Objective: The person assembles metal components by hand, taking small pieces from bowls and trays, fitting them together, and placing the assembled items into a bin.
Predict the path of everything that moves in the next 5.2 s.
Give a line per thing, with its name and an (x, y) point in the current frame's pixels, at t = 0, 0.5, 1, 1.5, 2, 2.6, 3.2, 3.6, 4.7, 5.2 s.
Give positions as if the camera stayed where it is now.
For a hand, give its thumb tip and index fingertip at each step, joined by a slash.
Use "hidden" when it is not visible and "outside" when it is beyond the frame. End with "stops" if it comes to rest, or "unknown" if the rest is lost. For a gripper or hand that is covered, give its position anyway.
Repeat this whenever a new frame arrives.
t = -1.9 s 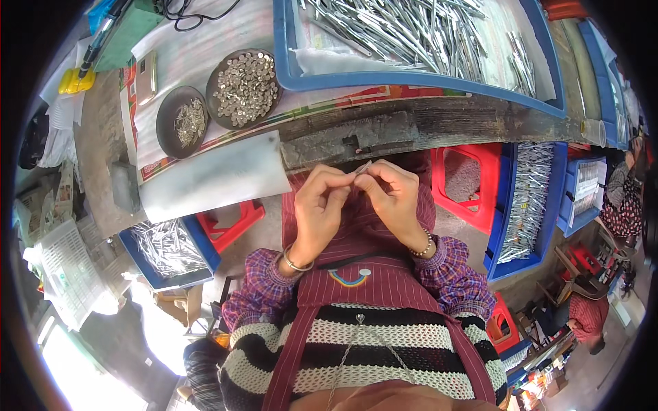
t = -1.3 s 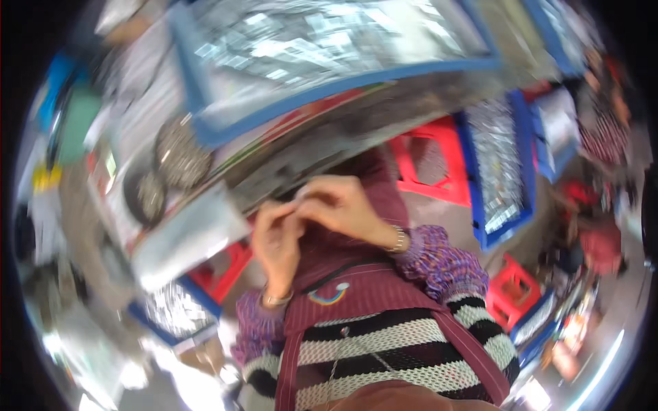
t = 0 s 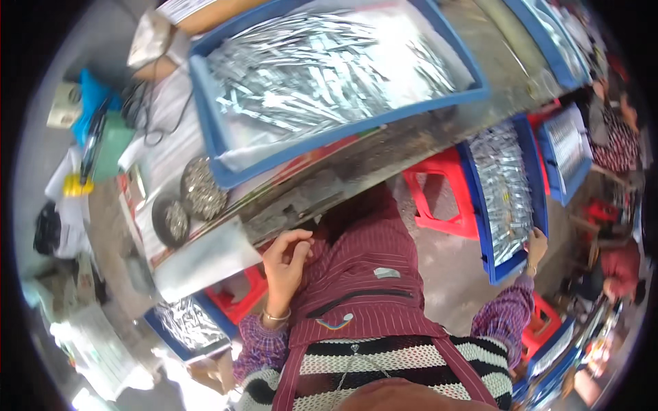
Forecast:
slim silver metal handle: hidden hidden hidden (390, 47) (330, 215) (318, 224) (332, 228) (338, 221) (328, 238) (324, 237)
left hand: (304, 243)/(306, 234) (205, 242)/(204, 235) (185, 227)/(177, 216) (179, 230)/(177, 225) (180, 233)/(176, 228) (175, 235)/(171, 233) (197, 241)/(193, 236) (264, 242)/(262, 235) (314, 237)/(307, 231) (314, 235)/(303, 226)
right hand: (530, 228)/(533, 225) (389, 79)/(396, 70) (370, 77)/(387, 73) (387, 59)/(383, 55) (344, 221)/(339, 217) (326, 230)/(315, 232) (333, 234)/(329, 227) (345, 215)/(333, 218) (329, 237)/(326, 230) (331, 238)/(328, 231)

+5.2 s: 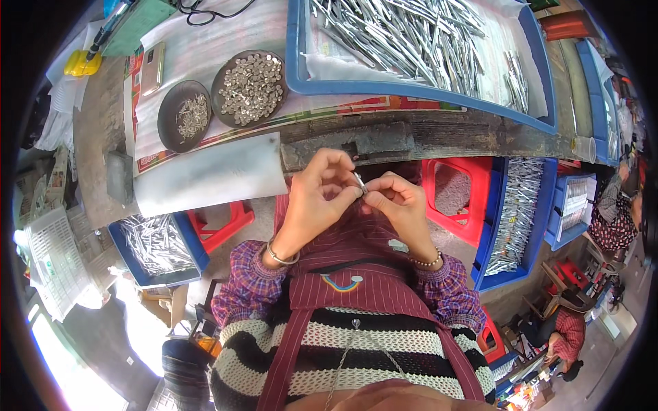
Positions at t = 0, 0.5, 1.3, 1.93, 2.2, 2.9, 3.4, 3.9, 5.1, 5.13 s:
slim silver metal handle: (364, 191) (366, 199) (363, 197) (313, 198) (286, 178) (241, 156) (261, 142) (278, 153) (302, 161) (302, 162)
left hand: (355, 185)/(348, 172) (356, 192)/(356, 181) (353, 188)/(357, 178) (305, 192)/(304, 183) (276, 181)/(276, 177) (238, 160)/(237, 153) (260, 149)/(260, 141) (276, 157)/(274, 150) (295, 170)/(298, 162) (296, 170)/(299, 162)
right hand: (369, 194)/(367, 186) (368, 195)/(364, 191) (367, 192)/(361, 189) (346, 196)/(341, 184) (307, 152)/(292, 139) (259, 129)/(266, 128) (274, 195)/(273, 184) (283, 208)/(284, 195) (314, 170)/(305, 164) (314, 170)/(305, 164)

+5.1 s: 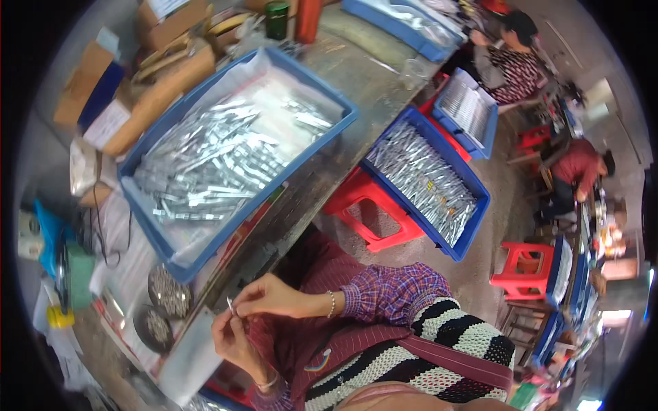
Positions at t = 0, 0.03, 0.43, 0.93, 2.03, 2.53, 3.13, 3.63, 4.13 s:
slim silver metal handle: (232, 309) (233, 309) (251, 295) (250, 289) (260, 289) (242, 295) (240, 300) (246, 298) (254, 291)
left hand: (235, 316)/(232, 311) (235, 316)/(233, 310) (250, 308)/(246, 300) (248, 304)/(244, 296) (257, 301)/(251, 293) (245, 307)/(242, 301) (240, 307)/(238, 299) (246, 307)/(242, 299) (256, 303)/(254, 296)
right hand: (241, 310)/(236, 309) (241, 310)/(236, 309) (258, 297)/(253, 296) (257, 292)/(253, 291) (265, 285)/(263, 285) (248, 296)/(247, 295) (247, 297)/(253, 301) (255, 304)/(252, 298) (258, 294)/(256, 285)

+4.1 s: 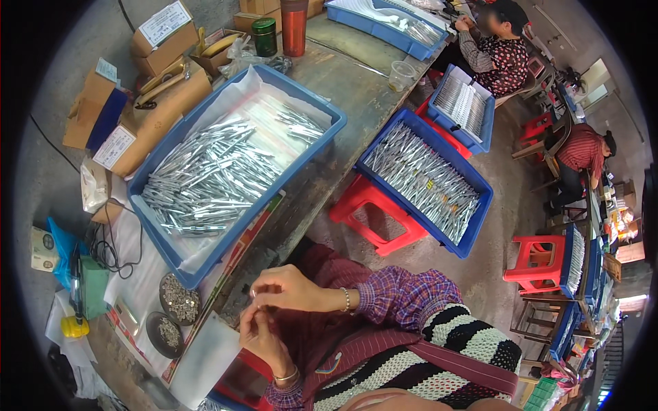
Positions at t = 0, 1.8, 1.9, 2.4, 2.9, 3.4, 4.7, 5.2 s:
slim silver metal handle: (255, 298) (261, 302) (261, 302) (154, 402) (232, 320) (269, 302) hidden (280, 306)
left hand: (259, 310)/(256, 303) (251, 319)/(247, 313) (245, 320)/(246, 313) (143, 409)/(145, 403) (199, 334)/(210, 325) (266, 314)/(259, 307) (280, 324)/(277, 319) outside
right hand: (258, 300)/(256, 292) (273, 293)/(270, 295) (273, 295)/(270, 296) (281, 268)/(282, 272) (265, 307)/(254, 300) (273, 293)/(271, 291) (289, 302)/(288, 312) (282, 305)/(277, 310)

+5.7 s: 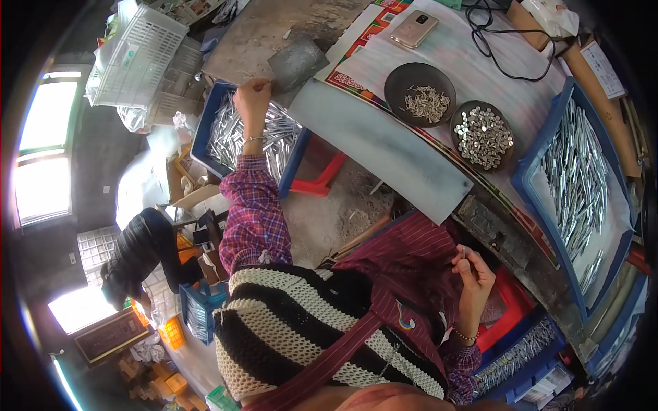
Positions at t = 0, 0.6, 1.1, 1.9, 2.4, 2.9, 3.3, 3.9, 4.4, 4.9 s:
slim silver metal handle: (463, 255) (467, 254) (455, 252) (458, 259) (463, 263) (460, 260) (463, 265) (471, 261) (463, 267) (513, 346)
small round metal fastener: hidden hidden (449, 246) (457, 252) (463, 256) (461, 250) (369, 159) (269, 83) hidden hidden
left hand: (267, 84)/(265, 81) (383, 155)/(384, 150) (441, 243)/(442, 236) (447, 243)/(453, 237) (456, 256)/(460, 243) (455, 250)/(457, 234) (391, 172)/(389, 159) (259, 83)/(258, 76) (343, 135)/(342, 127) (446, 224)/(448, 221)
right hand: (463, 258)/(460, 246) (463, 259)/(470, 248) (457, 262)/(467, 258) (456, 266)/(463, 259) (458, 268)/(460, 261) (457, 266)/(461, 259) (456, 267)/(459, 258) (465, 264)/(464, 258) (477, 280)/(476, 277) (503, 359)/(507, 348)

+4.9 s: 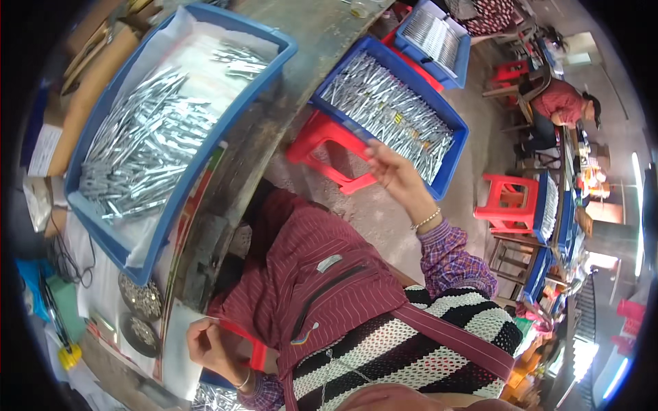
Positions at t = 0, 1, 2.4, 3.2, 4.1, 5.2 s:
slim silver metal handle: (364, 140) (416, 134) hidden hidden hidden hidden
slim silver metal handle: hidden hidden hidden (152, 148) (229, 243) (230, 273)
left hand: (210, 325)/(208, 323) (216, 320)/(212, 317) (151, 344)/(145, 342) (150, 344)/(146, 343) (208, 307)/(204, 301) (227, 281)/(220, 283)
right hand: (381, 152)/(369, 144) (423, 127)/(421, 124) (173, 150)/(169, 145) (154, 160)/(158, 150) (233, 236)/(234, 254) (243, 277)/(236, 270)

